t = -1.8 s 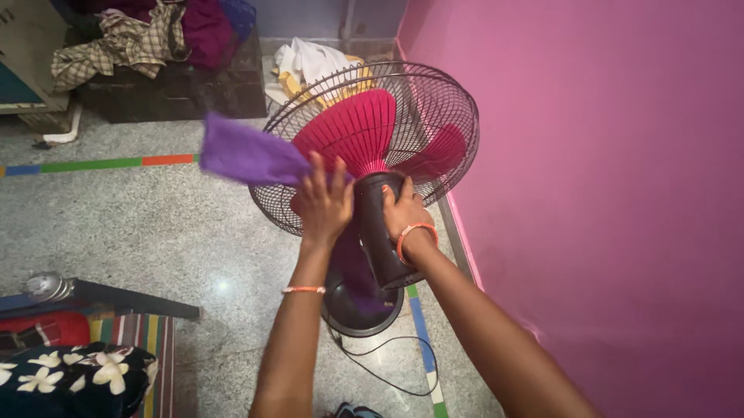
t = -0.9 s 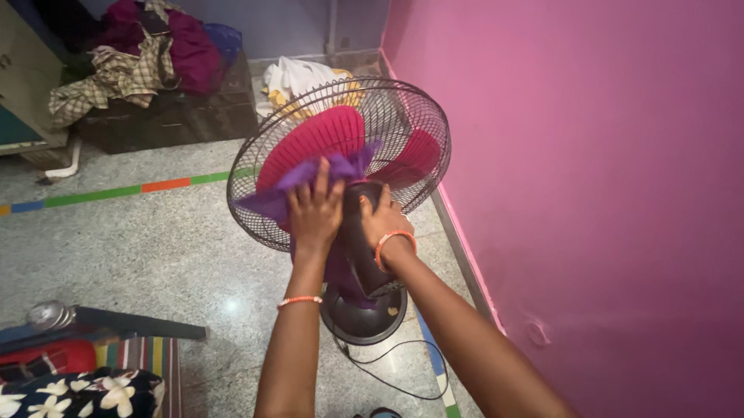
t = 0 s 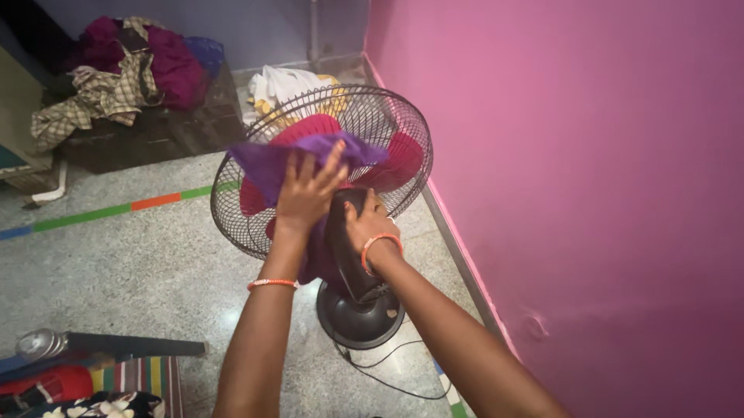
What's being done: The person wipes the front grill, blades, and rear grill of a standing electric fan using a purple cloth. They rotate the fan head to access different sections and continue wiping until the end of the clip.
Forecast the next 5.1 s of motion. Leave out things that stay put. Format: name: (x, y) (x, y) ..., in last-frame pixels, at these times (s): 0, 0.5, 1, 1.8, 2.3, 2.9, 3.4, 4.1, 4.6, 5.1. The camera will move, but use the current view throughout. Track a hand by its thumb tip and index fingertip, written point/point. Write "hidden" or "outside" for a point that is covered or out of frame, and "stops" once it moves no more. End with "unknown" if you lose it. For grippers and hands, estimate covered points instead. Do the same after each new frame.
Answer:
purple cloth: (302, 168) (274, 148) (312, 207) (299, 227) (302, 267) (275, 169) (325, 155) (343, 163) (352, 133) (373, 137)
left hand: (332, 182)/(342, 165) (294, 150)/(287, 144) (314, 225)/(319, 211) (320, 232)/(297, 225) (281, 255)/(296, 250) (301, 150)/(290, 147) (340, 172)/(338, 156) (343, 177)/(363, 153) (372, 138)/(376, 99) (374, 151)/(393, 117)

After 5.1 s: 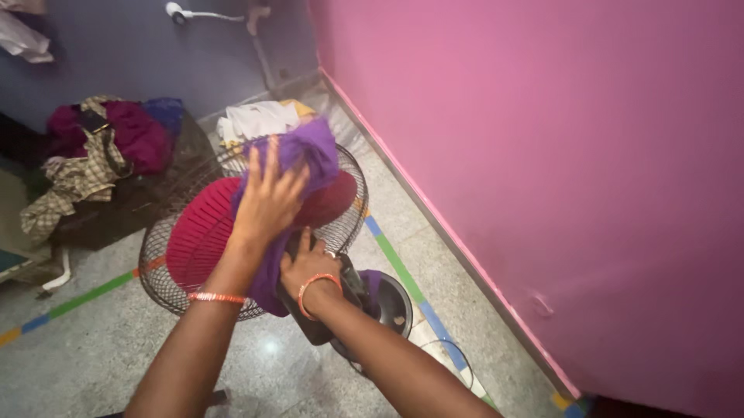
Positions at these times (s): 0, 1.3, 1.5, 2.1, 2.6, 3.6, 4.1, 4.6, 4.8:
purple cloth: (291, 186) (273, 244) (268, 261) (182, 235) (264, 255) (191, 352) (202, 317) (263, 390) (300, 406)
black standing fan with pink blades: (277, 237) (271, 251) (268, 251) (276, 248) (280, 244) (286, 254) (297, 309) (303, 299) (326, 298)
left hand: (297, 197)/(304, 163) (261, 255)/(269, 228) (264, 293)/(265, 271) (195, 224)/(177, 219) (269, 267)/(262, 255) (135, 364)/(108, 365) (222, 303)/(213, 296) (261, 372)/(261, 357) (309, 386)/(305, 367)
right hand: (285, 254)/(312, 225) (283, 259)/(311, 238) (286, 259)/(314, 235) (291, 258)/(319, 239) (293, 256)/(322, 235) (288, 281)/(320, 239) (325, 305)/(313, 264) (319, 280)/(316, 253) (326, 264)/(320, 249)

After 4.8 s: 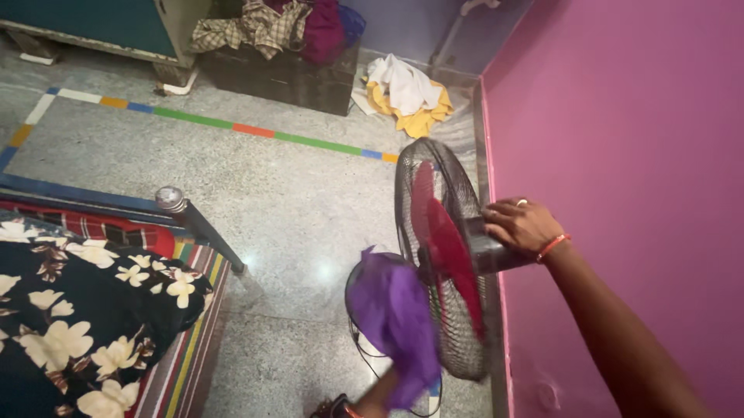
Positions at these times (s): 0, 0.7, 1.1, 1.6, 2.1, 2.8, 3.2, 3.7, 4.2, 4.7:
purple cloth: (395, 316) (395, 264) (475, 222) (325, 252) (396, 284) (404, 266) (426, 292) (408, 218) (402, 276) (405, 250)
black standing fan with pink blades: (451, 251) (439, 261) (439, 261) (439, 261) (437, 254) (456, 254) (455, 255) stops
left hand: (417, 307)/(414, 290) (449, 262)/(439, 236) (395, 257)/(376, 235) (331, 278)/(343, 251) (429, 309)/(419, 292) (407, 256)/(401, 243) (464, 285)/(446, 258) (428, 213)/(415, 197) (413, 277)/(398, 262) (430, 238)/(425, 221)
right hand: (483, 226)/(480, 211) (434, 264)/(430, 236) (507, 196)/(519, 183) (354, 303)/(333, 273) (412, 224)/(446, 162) (452, 221)/(464, 175) (451, 224)/(459, 181) (451, 230)/(464, 185) stops

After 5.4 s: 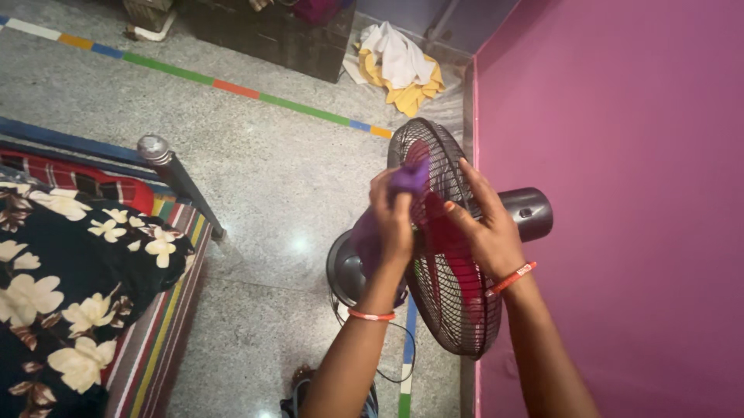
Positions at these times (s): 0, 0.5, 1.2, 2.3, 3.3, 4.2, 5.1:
purple cloth: (389, 207) (390, 159) (377, 172) (371, 213) (396, 136) (385, 212) (406, 253)
black standing fan with pink blades: (446, 236) (446, 234) (442, 235) (441, 226) (447, 219) (447, 237) (453, 250)
left hand: (408, 188)/(400, 171) (410, 146)/(412, 132) (415, 137)/(415, 129) (386, 219)/(381, 209) (413, 139)/(418, 105) (401, 191)/(405, 178) (412, 251)/(397, 233)
right hand: (447, 207)/(464, 160) (442, 209)/(460, 160) (442, 211)/(460, 162) (437, 203)/(458, 157) (438, 195)/(457, 149) (441, 190)/(454, 143) (432, 182)/(446, 136)

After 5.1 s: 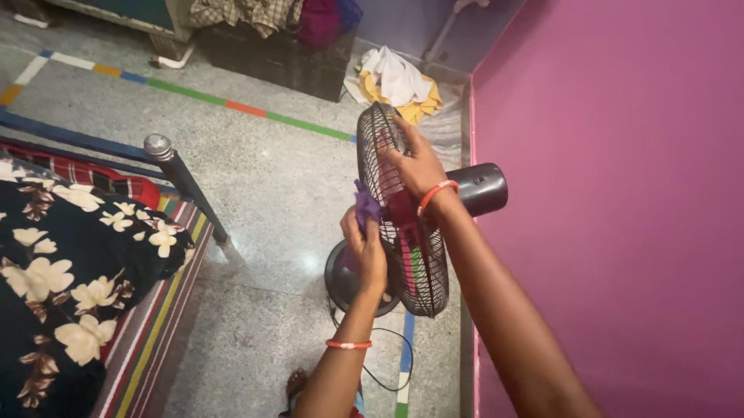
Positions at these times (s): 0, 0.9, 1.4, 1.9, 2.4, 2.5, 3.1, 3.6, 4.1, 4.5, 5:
purple cloth: (367, 215) (391, 247) (388, 229) (379, 238) (371, 266) (374, 273) (378, 285) (376, 277) (396, 294) (378, 286) (357, 218)
black standing fan with pink blades: (407, 211) (402, 203) (401, 195) (407, 196) (402, 199) (402, 199) (398, 198) (396, 196) (399, 192) (398, 188) (393, 186)
left hand: (371, 212)/(361, 199) (425, 254)/(409, 250) (419, 240)/(409, 238) (387, 239)/(381, 229) (375, 256)/(358, 245) (376, 265)/(366, 256) (374, 263)/(367, 264) (371, 262)/(367, 260) (379, 273)/(381, 266) (358, 236)/(378, 230) (357, 166)/(344, 160)

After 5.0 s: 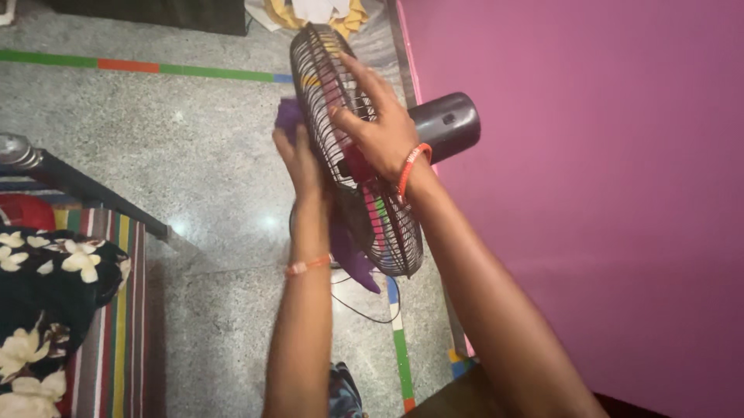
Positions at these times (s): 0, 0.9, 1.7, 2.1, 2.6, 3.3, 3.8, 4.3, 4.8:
purple cloth: (320, 192) (298, 174) (339, 221) (384, 253) (478, 235) (409, 219) (392, 127) (395, 131) (417, 110)
black standing fan with pink blades: (363, 153) (371, 166) (385, 177) (411, 200) (369, 164) (389, 164) (394, 161) (393, 156) (392, 155)
left hand: (301, 127)/(281, 121) (318, 104)/(304, 82) (361, 163)/(349, 135) (352, 157)/(376, 132) (404, 105)/(334, 62) (385, 93)/(340, 53) (390, 97)/(345, 55) (389, 99)/(344, 55) (366, 96)/(347, 60)
right hand: (333, 115)/(346, 52) (337, 113)/(355, 54) (364, 90)/(373, 51) (381, 199)/(381, 140) (601, 100)/(679, 18) (395, 164)/(393, 147) (386, 115)/(383, 100) (382, 68)/(375, 55) (376, 66)/(363, 42)

